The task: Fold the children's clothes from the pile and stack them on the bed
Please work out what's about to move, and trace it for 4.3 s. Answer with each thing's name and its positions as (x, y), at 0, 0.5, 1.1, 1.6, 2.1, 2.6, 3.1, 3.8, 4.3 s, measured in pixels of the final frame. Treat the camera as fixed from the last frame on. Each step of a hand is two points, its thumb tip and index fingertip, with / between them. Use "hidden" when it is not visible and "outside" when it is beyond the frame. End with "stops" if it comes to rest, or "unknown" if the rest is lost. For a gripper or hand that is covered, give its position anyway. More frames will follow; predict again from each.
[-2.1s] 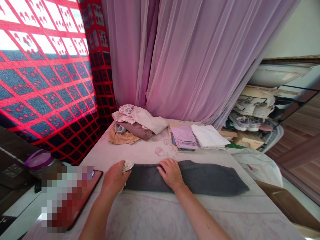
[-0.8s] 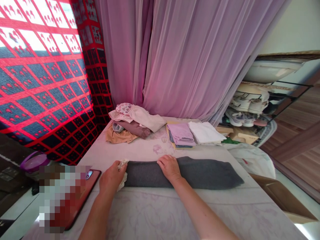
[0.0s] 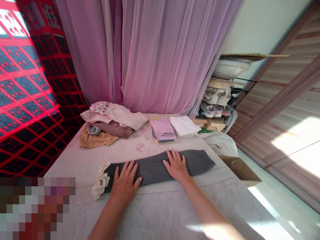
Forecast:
dark grey children's leggings with lace cuffs: (156, 169) (156, 169) (156, 169) (156, 169) (156, 169) (156, 167) (158, 168) (157, 165) (151, 163)
left hand: (138, 177)/(137, 165) (138, 177)/(137, 164) (138, 176)/(137, 164) (139, 177)/(137, 165) (138, 178)/(136, 165) (151, 174)/(150, 164) (175, 157)/(171, 156) (176, 144)/(172, 144) (191, 163)/(195, 162)
right hand: (165, 160)/(167, 151) (175, 161)/(173, 155) (201, 157)/(198, 153) unknown

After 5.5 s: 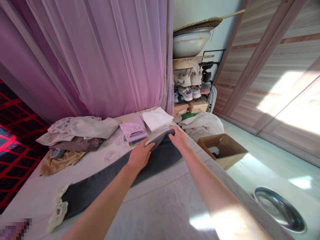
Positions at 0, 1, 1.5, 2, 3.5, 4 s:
dark grey children's leggings with lace cuffs: (125, 170) (137, 166) (137, 167) (134, 171) (134, 165) (133, 146)
left hand: (149, 153)/(155, 144) (142, 134)/(147, 131) (141, 135)/(148, 131) (142, 144)/(151, 139) (115, 178)/(113, 164) (94, 163)/(99, 146)
right hand: (169, 133)/(169, 129) (157, 156)/(153, 151) (152, 154)/(149, 149) (166, 153)/(163, 150) (174, 136)/(175, 135) (183, 130)/(181, 128)

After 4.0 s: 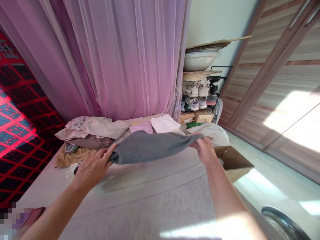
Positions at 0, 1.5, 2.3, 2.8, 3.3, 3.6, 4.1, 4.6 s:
dark grey children's leggings with lace cuffs: (142, 148) (138, 175) (148, 168) (148, 169) (140, 168) (142, 168) (141, 167) (140, 171)
left hand: (109, 159)/(114, 144) (111, 176)/(115, 172) (96, 190)/(105, 176) (84, 193)/(91, 186) (80, 173)/(84, 172) (113, 171)/(117, 169) (156, 180)/(154, 179) (161, 183)/(157, 186)
right hand: (194, 137)/(192, 135) (182, 163)/(181, 161) (197, 154)/(193, 147) (199, 152)/(196, 147) (184, 149)/(184, 141) (184, 149)/(185, 145) (185, 155)/(186, 151) (186, 156)/(187, 150)

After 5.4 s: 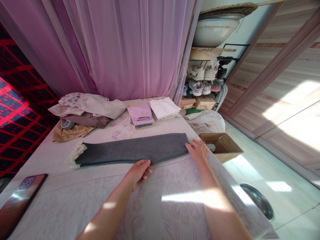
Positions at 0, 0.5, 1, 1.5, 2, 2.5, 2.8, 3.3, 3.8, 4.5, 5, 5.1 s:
left hand: (153, 159)/(149, 164) (153, 162)/(149, 166) (155, 163)/(148, 170) (154, 166)/(151, 170) (153, 164)/(150, 169) (148, 159)/(147, 160) (150, 152)/(153, 139) (159, 173)/(160, 172) (171, 157)/(170, 165) (184, 151)/(182, 161) (136, 155)/(133, 159) (124, 157)/(123, 157)
right hand: (187, 144)/(187, 147) (187, 147)/(188, 149) (189, 146)/(191, 136) (168, 156)/(165, 147) (161, 168)/(159, 157) (175, 143)/(173, 134) (182, 147)/(177, 146) (196, 168)/(188, 169) (201, 166)/(190, 165) (193, 153)/(187, 152) (179, 136)/(179, 137) (179, 137)/(179, 136)

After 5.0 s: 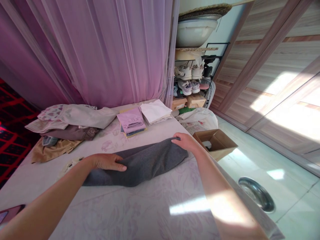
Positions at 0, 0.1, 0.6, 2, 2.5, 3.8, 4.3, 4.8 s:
dark grey children's leggings with lace cuffs: (133, 165) (131, 165) (132, 162) (121, 156) (120, 156) (122, 153) (125, 155) (123, 157)
left hand: (127, 169)/(125, 172) (114, 172)/(114, 172) (99, 160)/(99, 157) (109, 174)/(112, 167) (142, 166)/(145, 161) (137, 158)/(139, 156) (131, 160)/(127, 151) (133, 160)/(127, 151)
right hand: (172, 140)/(173, 140) (173, 140)/(173, 139) (173, 140)/(177, 137) (148, 160)/(143, 158) (171, 138)/(170, 135) (168, 137)/(167, 132) (170, 130)/(172, 127) (147, 148)/(146, 139)

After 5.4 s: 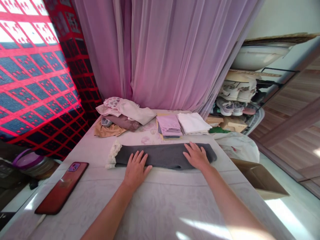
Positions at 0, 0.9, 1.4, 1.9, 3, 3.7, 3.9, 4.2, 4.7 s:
left hand: (149, 165)/(147, 154) (112, 160)/(111, 159) (112, 160)/(106, 152) (133, 162)/(134, 154) (120, 164)/(129, 155) (125, 165)/(129, 158) (136, 157)/(137, 152) (142, 160)/(139, 149) (142, 161)/(139, 149)
right hand: (184, 152)/(183, 145) (150, 167)/(148, 160) (150, 167)/(147, 161) (167, 167)/(167, 160) (181, 169)/(175, 167) (181, 170)/(175, 167) (175, 159)/(171, 157) (156, 154)/(156, 146) (190, 150)/(193, 145)

